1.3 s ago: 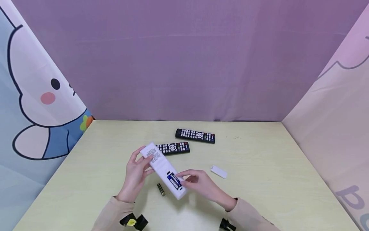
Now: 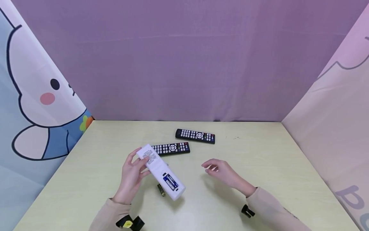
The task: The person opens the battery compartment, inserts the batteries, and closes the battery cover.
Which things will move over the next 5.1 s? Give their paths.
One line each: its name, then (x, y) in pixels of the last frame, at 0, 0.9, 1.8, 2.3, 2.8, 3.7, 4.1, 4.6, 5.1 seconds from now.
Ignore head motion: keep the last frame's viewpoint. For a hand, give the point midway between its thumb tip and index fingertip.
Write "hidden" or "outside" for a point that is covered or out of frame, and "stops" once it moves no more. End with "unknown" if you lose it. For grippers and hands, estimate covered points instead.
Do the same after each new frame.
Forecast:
white remote control: (161, 172) (158, 173) (158, 173) (158, 174) (159, 174) (163, 172) (165, 170) (168, 168) (169, 168)
white battery cover: hidden (216, 171) (215, 169) (215, 167) (211, 167) (204, 166) (199, 167) (191, 168) (187, 171)
blue battery: (172, 182) (169, 183) (169, 183) (169, 183) (170, 183) (174, 180) (177, 178) (181, 176) (182, 175)
left hand: (142, 154) (140, 156) (140, 156) (140, 156) (140, 156) (143, 155) (145, 154) (149, 153) (150, 153)
right hand: (203, 169) (213, 168) (212, 170) (211, 166) (207, 165) (201, 162) (197, 164) (189, 166) (185, 169)

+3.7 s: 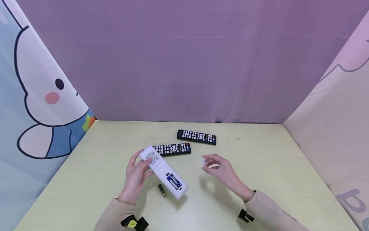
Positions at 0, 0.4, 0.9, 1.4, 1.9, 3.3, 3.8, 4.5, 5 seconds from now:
white remote control: (164, 172) (166, 170) (169, 169) (170, 168) (171, 168) stops
white battery cover: (205, 167) (200, 168) (192, 169) (188, 172) (188, 173) (185, 177) (185, 178) (186, 181) (185, 181)
blue battery: (175, 181) (178, 179) (182, 176) (183, 175) (183, 174) hidden hidden hidden hidden
left hand: (145, 156) (147, 155) (150, 154) (151, 154) (153, 153) (154, 153) stops
right hand: (202, 163) (198, 165) (190, 167) (186, 170) (184, 172) (181, 180) (181, 181) stops

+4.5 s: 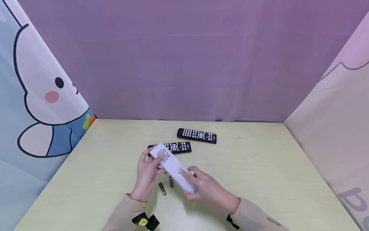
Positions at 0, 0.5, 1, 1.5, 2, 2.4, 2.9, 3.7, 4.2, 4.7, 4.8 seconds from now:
white remote control: (173, 168) (173, 168) (174, 168) (173, 167) (171, 164) (171, 165) (172, 165) (171, 167) (167, 168) (149, 163) (145, 162)
left hand: (156, 153) (156, 153) (157, 153) (156, 151) (151, 150) (152, 148) (154, 148) (152, 150) (150, 149) (134, 144) (130, 142)
right hand: (182, 182) (181, 182) (181, 182) (181, 182) (184, 180) (185, 181) (186, 181) (185, 181) (184, 183) (196, 181) (200, 180)

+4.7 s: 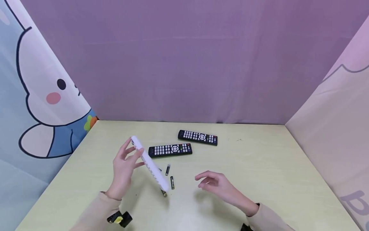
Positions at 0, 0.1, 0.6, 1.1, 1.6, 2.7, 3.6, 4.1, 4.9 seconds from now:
white remote control: (150, 164) (145, 162) (128, 163) (115, 158) (107, 159) (112, 160) (114, 162) (115, 162) (110, 162)
left hand: (134, 144) (131, 143) (123, 140) (118, 137) (116, 139) (122, 144) (124, 147) (125, 143) (152, 141)
right hand: (197, 182) (200, 181) (214, 177) (225, 173) (228, 172) (230, 172) (230, 173) (228, 173) (218, 170)

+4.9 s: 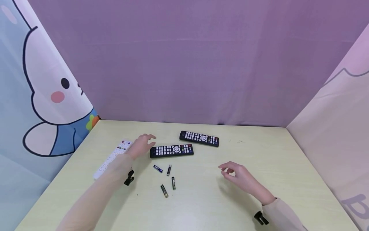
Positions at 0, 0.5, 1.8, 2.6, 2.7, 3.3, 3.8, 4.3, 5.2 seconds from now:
black remote control: (172, 151) (172, 151) (172, 151) (172, 143) (172, 142) (172, 139) (173, 141) (173, 145) (176, 149)
left hand: (154, 141) (167, 145) (173, 152) (171, 145) (171, 143) (172, 136) (171, 138) (172, 141) (176, 145)
right hand: (220, 171) (214, 170) (213, 171) (213, 171) (213, 171) (212, 173) (207, 174) (201, 171) (192, 171)

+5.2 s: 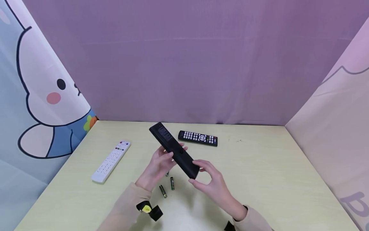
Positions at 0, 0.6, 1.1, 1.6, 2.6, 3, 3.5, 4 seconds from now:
black remote control: (175, 150) (174, 154) (173, 158) (174, 161) stops
left hand: (174, 146) (165, 136) (154, 131) (154, 134) (155, 137) (157, 140) (158, 141) (161, 143)
right hand: (190, 172) (189, 176) (188, 180) (188, 182) (190, 182) (189, 182) (185, 180) (182, 177)

